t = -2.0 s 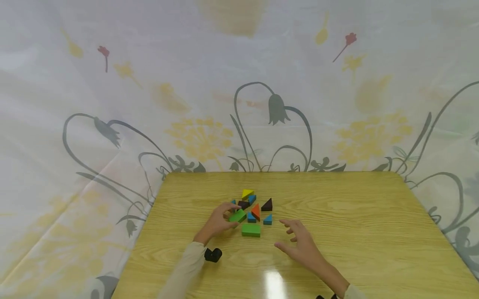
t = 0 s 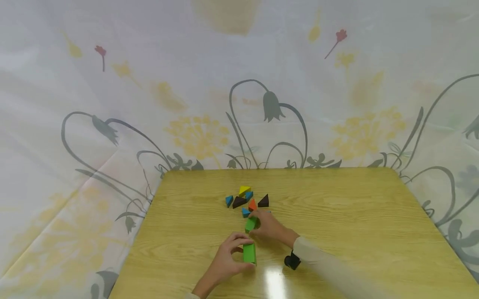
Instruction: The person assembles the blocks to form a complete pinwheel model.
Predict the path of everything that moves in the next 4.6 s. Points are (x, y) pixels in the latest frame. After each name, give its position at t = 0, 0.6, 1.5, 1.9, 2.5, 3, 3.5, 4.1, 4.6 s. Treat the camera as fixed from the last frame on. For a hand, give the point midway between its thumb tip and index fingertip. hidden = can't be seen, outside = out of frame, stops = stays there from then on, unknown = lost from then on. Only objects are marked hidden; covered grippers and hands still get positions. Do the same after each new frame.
green rectangular block: (249, 253) (285, 273) (288, 269) stops
green rectangular block: (251, 224) (255, 225) (265, 222) (275, 222) (290, 229) (290, 240) (288, 244) stops
left hand: (257, 250) (293, 269) (295, 266) (295, 267) (293, 267) stops
right hand: (251, 224) (254, 224) (264, 221) (275, 220) (290, 227) (289, 238) (288, 243) (286, 246) (286, 250)

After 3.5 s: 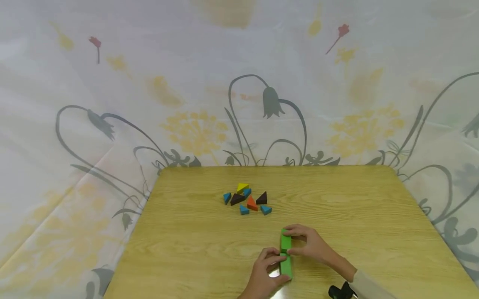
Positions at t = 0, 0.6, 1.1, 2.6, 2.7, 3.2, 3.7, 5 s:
left hand: (290, 264) (290, 264) (289, 262) (245, 213) (245, 211) (247, 208) stops
right hand: (286, 240) (284, 244) (284, 248) (283, 256) stops

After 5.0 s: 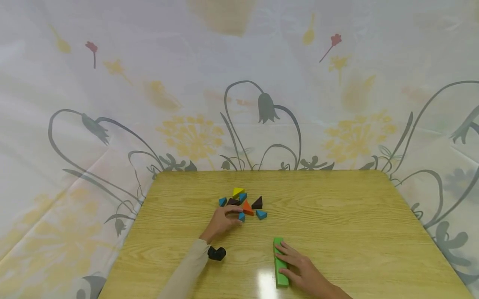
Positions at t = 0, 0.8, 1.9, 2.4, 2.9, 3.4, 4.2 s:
small blue triangular block: (242, 217) (259, 221) (268, 223) (274, 225) (279, 230) (278, 235) (278, 235)
left hand: (245, 215) (262, 220) (276, 225) (282, 229) (282, 227) (281, 232) (281, 232)

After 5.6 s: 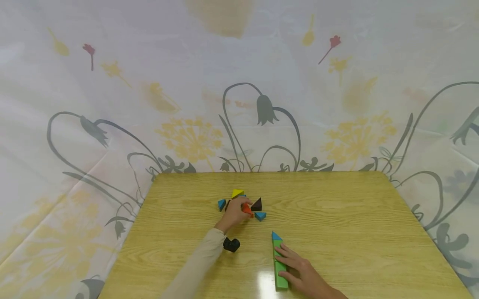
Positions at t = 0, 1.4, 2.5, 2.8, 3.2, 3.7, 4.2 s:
orange triangular block: (247, 209) (253, 210) (269, 214) (273, 216) (281, 221) (283, 228) (283, 234)
left hand: (253, 209) (256, 210) (272, 215) (277, 216) (284, 220) (287, 228) (283, 229)

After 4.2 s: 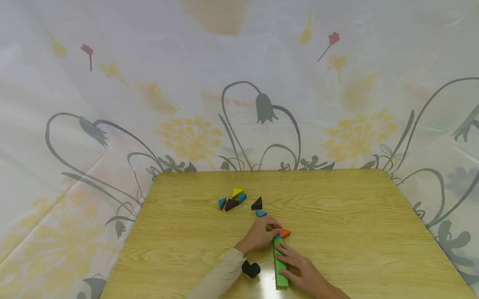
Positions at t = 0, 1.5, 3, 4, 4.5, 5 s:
left hand: (283, 228) (280, 229) (264, 213) (267, 214) (268, 214) (270, 215)

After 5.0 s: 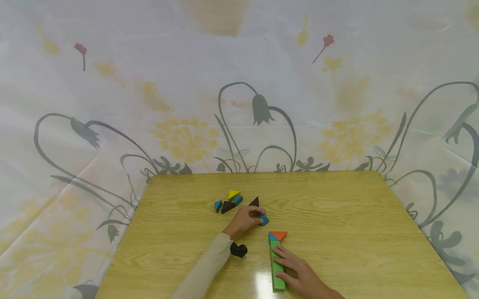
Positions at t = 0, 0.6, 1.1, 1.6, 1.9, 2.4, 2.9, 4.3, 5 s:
small blue triangular block: (264, 220) (269, 219) (274, 225) (275, 229) stops
left hand: (267, 217) (272, 217) (277, 224) (279, 227) (279, 228) (279, 229) (279, 229) (266, 211) (258, 203)

